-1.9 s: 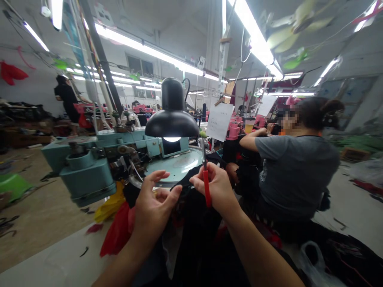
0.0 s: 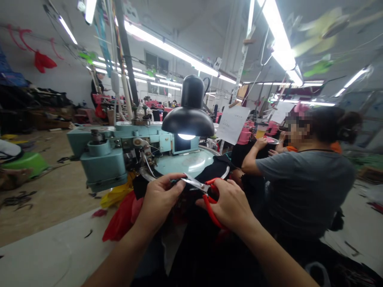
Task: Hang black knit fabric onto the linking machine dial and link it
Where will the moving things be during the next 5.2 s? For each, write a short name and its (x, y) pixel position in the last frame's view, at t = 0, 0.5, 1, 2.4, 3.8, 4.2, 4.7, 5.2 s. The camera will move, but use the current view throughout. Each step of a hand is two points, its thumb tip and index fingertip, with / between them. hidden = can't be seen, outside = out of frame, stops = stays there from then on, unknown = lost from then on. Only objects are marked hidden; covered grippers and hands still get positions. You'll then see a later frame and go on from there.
red-handled scissors: (208, 192) (208, 193) (202, 159) (201, 163) stops
black knit strip with teal edge: (206, 174) (209, 173) (191, 182) (195, 190) stops
black knit garment: (203, 251) (203, 251) (203, 251) (202, 226) (204, 231) stops
left hand: (189, 181)/(186, 176) (189, 181)/(187, 177) (171, 190)/(169, 187) (188, 188)/(187, 187) (193, 187)/(190, 189) (194, 187)/(191, 191) (193, 188)/(192, 189) (196, 187)/(193, 189)
right hand: (198, 200)/(208, 190) (197, 201)/(207, 191) (204, 165)/(206, 159) (193, 188)/(189, 188) (196, 187)/(192, 189) stops

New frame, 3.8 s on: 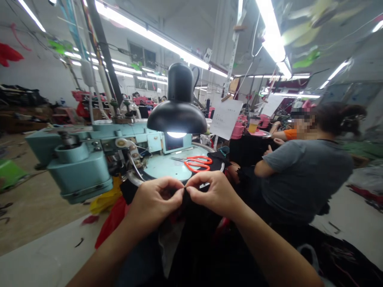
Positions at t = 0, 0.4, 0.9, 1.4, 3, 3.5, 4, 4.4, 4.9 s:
black knit strip with teal edge: (191, 188) (191, 187) (191, 188) (191, 188) (175, 178) (200, 175) (250, 195) (230, 255) (171, 276)
black knit garment: (200, 243) (201, 242) (202, 242) (202, 242) hidden outside stops

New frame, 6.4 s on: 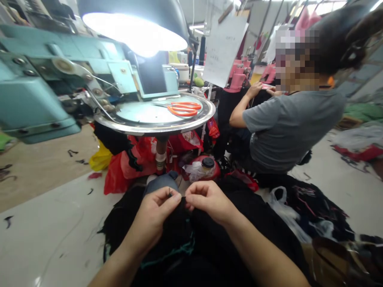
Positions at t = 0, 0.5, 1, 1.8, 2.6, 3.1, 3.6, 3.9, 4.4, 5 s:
red-handled scissors: (180, 108) (180, 108) (180, 108) (180, 108) (180, 108) (180, 108) (180, 108) (173, 107) (219, 150) (213, 188)
black knit strip with teal edge: (177, 227) (179, 225) (179, 224) (178, 234) (180, 231) (179, 234) (172, 184) (165, 173) (185, 187) (181, 192)
left hand: (184, 195)/(180, 205) (187, 200)/(186, 209) (185, 198)/(185, 207) (187, 204)/(185, 209) (188, 206)/(185, 213) (187, 200)/(187, 203) (168, 175)/(167, 177) (142, 146)/(145, 149) (197, 173)/(192, 169) (187, 168)/(190, 164)
right hand: (181, 201)/(185, 201) (186, 201)/(188, 202) (187, 201)/(188, 201) (184, 209)/(187, 203) (188, 207)/(189, 206) (191, 203)/(192, 200) (194, 116)/(189, 118) (182, 109)/(180, 106) (192, 168)/(204, 156) (207, 194)/(216, 189)

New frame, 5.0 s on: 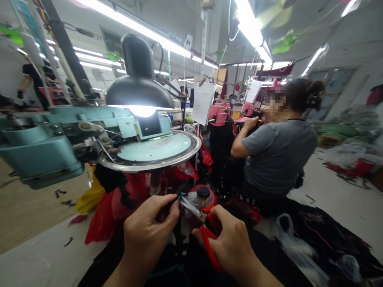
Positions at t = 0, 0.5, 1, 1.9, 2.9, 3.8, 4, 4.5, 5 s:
red-handled scissors: (203, 221) (200, 220) (200, 221) (167, 149) stops
black knit strip with teal edge: (177, 231) (174, 245) (172, 248) (133, 211) (177, 221) (178, 228) (178, 231) (177, 230) (173, 231)
left hand: (176, 202)/(178, 198) (172, 204)/(175, 200) (169, 208)/(173, 203) (128, 193)/(124, 192) (177, 208)/(178, 208) (178, 208)/(178, 214) (180, 212)/(181, 216) (176, 207)/(176, 215) (170, 206)/(169, 213)
right hand: (197, 228)/(206, 222) (193, 228)/(203, 225) (191, 230)/(204, 229) (160, 154)/(159, 151) (182, 206)/(180, 205) (184, 210)/(180, 209) (184, 213)/(181, 212) (185, 207)/(183, 201) (188, 210)/(190, 213)

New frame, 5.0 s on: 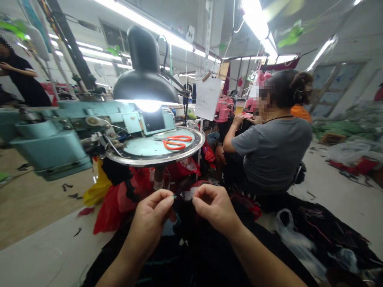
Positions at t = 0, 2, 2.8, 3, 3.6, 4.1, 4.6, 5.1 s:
red-handled scissors: (174, 142) (174, 142) (174, 142) (174, 142) (174, 142) (171, 142) (208, 179) (196, 182)
black knit strip with teal edge: (180, 219) (168, 220) (128, 231) (149, 235) (149, 187) (131, 204) (165, 214) (168, 223)
left hand: (176, 197)/(175, 204) (165, 193)/(164, 193) (51, 207)/(44, 219) (117, 223)/(107, 223) (151, 185)/(156, 182) (135, 184)/(132, 182) (171, 205)/(170, 198) (177, 204)/(172, 196)
right hand: (193, 201)/(195, 203) (227, 189)/(226, 180) (188, 251)/(189, 244) (189, 232)/(185, 230) (163, 158)/(160, 146) (176, 146)/(177, 144) (181, 199)/(187, 183) (175, 192)/(187, 189)

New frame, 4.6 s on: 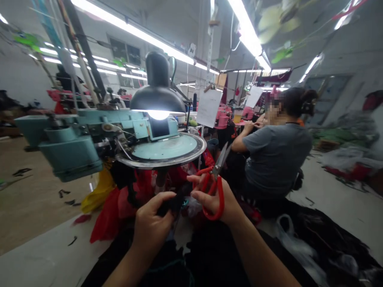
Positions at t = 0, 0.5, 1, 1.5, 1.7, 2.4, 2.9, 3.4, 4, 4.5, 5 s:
red-handled scissors: (212, 180) (202, 183) (201, 218) (198, 209) (203, 189) (199, 187) (198, 187) (197, 183) (193, 220) stops
black knit strip with teal edge: (175, 211) (178, 219) (166, 230) (166, 234) (178, 235) (177, 242) (177, 242) (174, 243) (164, 244) (165, 248) (164, 249)
left hand: (179, 204)/(178, 198) (186, 202)/(179, 196) (174, 197)/(169, 205) (174, 199)/(175, 205) (186, 204)/(184, 214) (189, 214)/(184, 221) (189, 215)/(185, 221) (189, 211)/(183, 217) (173, 205)/(168, 203) (177, 208)/(171, 209) (176, 208)/(171, 207)
right hand: (189, 197)/(194, 184) (185, 191)/(195, 189) (189, 235)/(195, 220) (187, 220)/(190, 213) (183, 208)/(190, 195) (187, 212)/(191, 201) (185, 211)/(189, 200) (184, 203)/(190, 195) (179, 235)/(193, 220) (179, 232)/(193, 221) (178, 231)/(194, 221)

